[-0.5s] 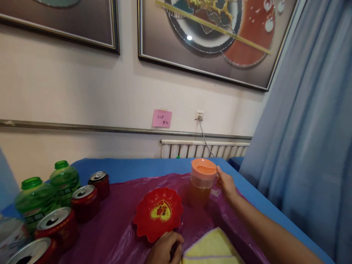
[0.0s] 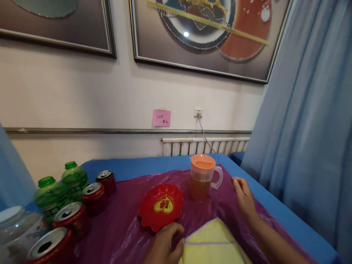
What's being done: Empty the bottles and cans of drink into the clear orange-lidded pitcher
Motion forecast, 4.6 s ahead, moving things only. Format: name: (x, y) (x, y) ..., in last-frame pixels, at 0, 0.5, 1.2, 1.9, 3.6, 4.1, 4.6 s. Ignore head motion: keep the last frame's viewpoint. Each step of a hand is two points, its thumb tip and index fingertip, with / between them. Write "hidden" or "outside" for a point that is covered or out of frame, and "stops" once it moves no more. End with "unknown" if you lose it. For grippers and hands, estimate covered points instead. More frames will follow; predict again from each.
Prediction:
teal green drink can: hidden hidden hidden hidden outside (108, 242) (160, 190)
right hand: (233, 179)/(231, 180) (209, 199)/(205, 204) (198, 160)/(187, 178) (192, 160)/(183, 179) (202, 256)/outside (206, 254)/(203, 258) (161, 214)/(164, 185)

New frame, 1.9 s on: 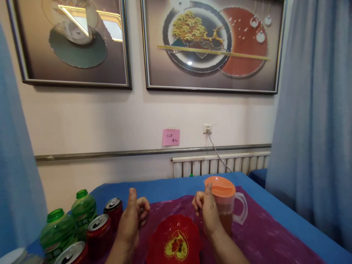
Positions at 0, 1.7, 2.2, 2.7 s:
teal green drink can: hidden outside outside (170, 223)
left hand: (134, 188)/(147, 211) outside unknown
right hand: (210, 185)/(201, 209) outside outside (177, 260)/(179, 217)

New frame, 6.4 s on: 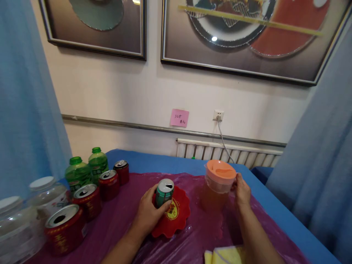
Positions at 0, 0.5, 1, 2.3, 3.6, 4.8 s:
orange pitcher lid: (221, 171) (211, 169) (203, 159) (190, 181) (189, 188) (189, 189)
clear plastic pitcher: (216, 191) (211, 191) (205, 185) (206, 202) (207, 206) (207, 208)
teal green drink can: (164, 193) (166, 199) (168, 202) stops
left hand: (168, 199)/(162, 184) (170, 208)/(166, 190) (170, 214)/(168, 192) (170, 214)/(169, 193) (172, 219)/(169, 195) (171, 218)/(169, 196)
right hand: (238, 174)/(232, 183) (230, 172)/(233, 184) (225, 157)/(228, 170) (208, 168)/(219, 181) (205, 174)/(218, 184) (204, 176)/(216, 186)

